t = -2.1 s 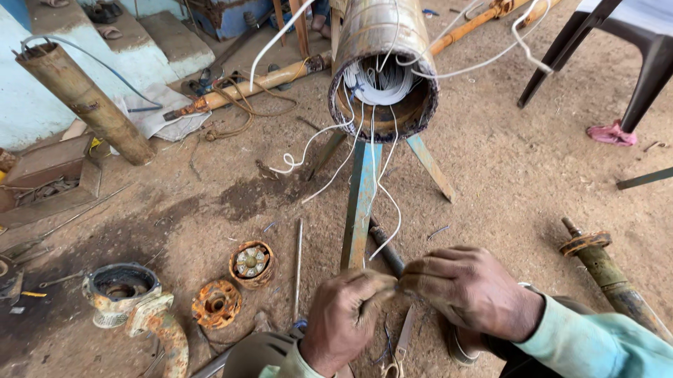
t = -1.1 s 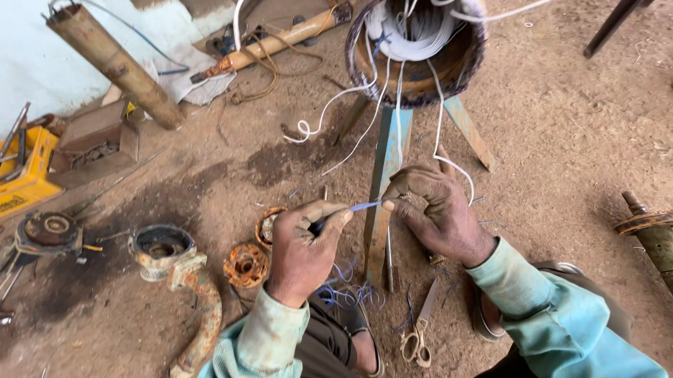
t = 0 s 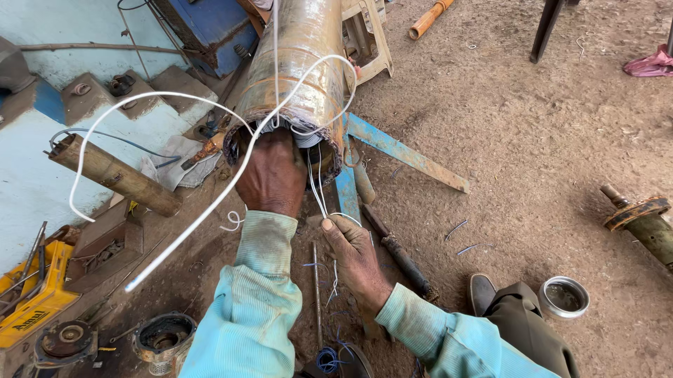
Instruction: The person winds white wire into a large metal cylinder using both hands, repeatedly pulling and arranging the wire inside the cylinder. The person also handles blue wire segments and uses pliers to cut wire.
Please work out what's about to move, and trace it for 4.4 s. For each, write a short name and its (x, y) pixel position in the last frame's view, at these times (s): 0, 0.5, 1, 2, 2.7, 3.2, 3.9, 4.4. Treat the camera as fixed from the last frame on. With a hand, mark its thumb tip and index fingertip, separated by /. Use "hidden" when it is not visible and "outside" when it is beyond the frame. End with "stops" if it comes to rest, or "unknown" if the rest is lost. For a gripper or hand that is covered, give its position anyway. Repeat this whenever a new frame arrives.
thin blue binding strip: hidden hidden (292, 148) (264, 215) (273, 155) (284, 147) (285, 147) (273, 151)
bunch of white lead wires: (321, 205) (327, 232) (331, 229) (331, 235) (330, 245) (359, 221) (454, 234) (373, 223)
left hand: (290, 155)/(283, 154) (288, 129)/(289, 130) (289, 190)/(286, 172) (256, 247)/(256, 240) (273, 172)/(269, 168) (282, 178)/(271, 166) (280, 171)/(275, 165) (274, 169)/(269, 169)
right hand: (324, 224)/(308, 227) (336, 249)/(318, 258) (348, 251)/(333, 256) (357, 253)/(344, 256) (372, 333)/(365, 333) (415, 339)/(407, 334) (447, 305)/(429, 288) (357, 157)/(353, 148)

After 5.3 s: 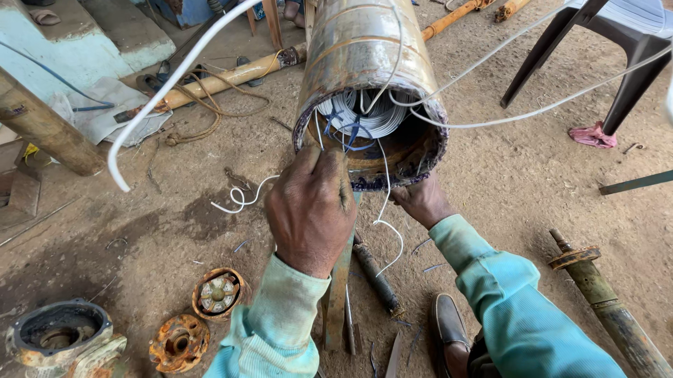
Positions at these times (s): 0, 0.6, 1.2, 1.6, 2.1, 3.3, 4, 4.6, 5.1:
thin blue binding strip: (347, 139) (359, 142) (354, 134) (359, 143) (355, 164) hidden (365, 153) (368, 161) (378, 167)
bunch of white lead wires: (386, 205) (394, 239) (384, 240) stops
left hand: (337, 164)/(334, 155) (343, 169)/(338, 160) (338, 161)/(336, 162) (349, 177)/(345, 168) (346, 193)/(346, 175) (385, 126)/(370, 108) (358, 160)/(357, 153) (356, 165)/(356, 158) (365, 168)/(367, 162)
right hand: (388, 188)/(391, 165) (396, 193)/(400, 162) (378, 173)/(374, 165) (363, 158)/(360, 158) (361, 166)/(361, 158) (356, 175)/(361, 177) (361, 166)/(353, 169) (368, 201)/(370, 188) (399, 203)/(386, 179)

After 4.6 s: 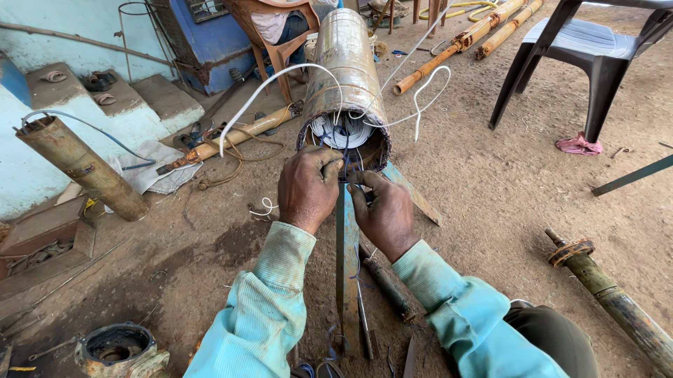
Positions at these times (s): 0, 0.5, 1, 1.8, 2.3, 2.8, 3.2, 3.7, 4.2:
thin blue binding strip: (346, 161) (352, 162) (359, 167) (350, 170) (336, 188) (317, 165) (307, 169) (290, 154) (288, 191)
bunch of white lead wires: (362, 212) (362, 212) (362, 212) (362, 212) (362, 212) (362, 212) (362, 212) (342, 204) (365, 181)
left hand: (337, 163)/(337, 158) (345, 166)/(347, 163) (355, 163)/(360, 163) (360, 189)/(343, 180) (327, 210)/(336, 201) (300, 192)/(309, 192) (297, 192)/(309, 194) (262, 152)/(278, 161) (263, 187)/(278, 213)
right hand: (350, 189)/(351, 181) (366, 181)/(356, 167) (369, 174)/(362, 159) (359, 174)/(363, 151) (361, 163)/(368, 148) (360, 165)/(358, 157) (334, 196)/(333, 186) (366, 186)/(359, 191) (380, 177)/(373, 179)

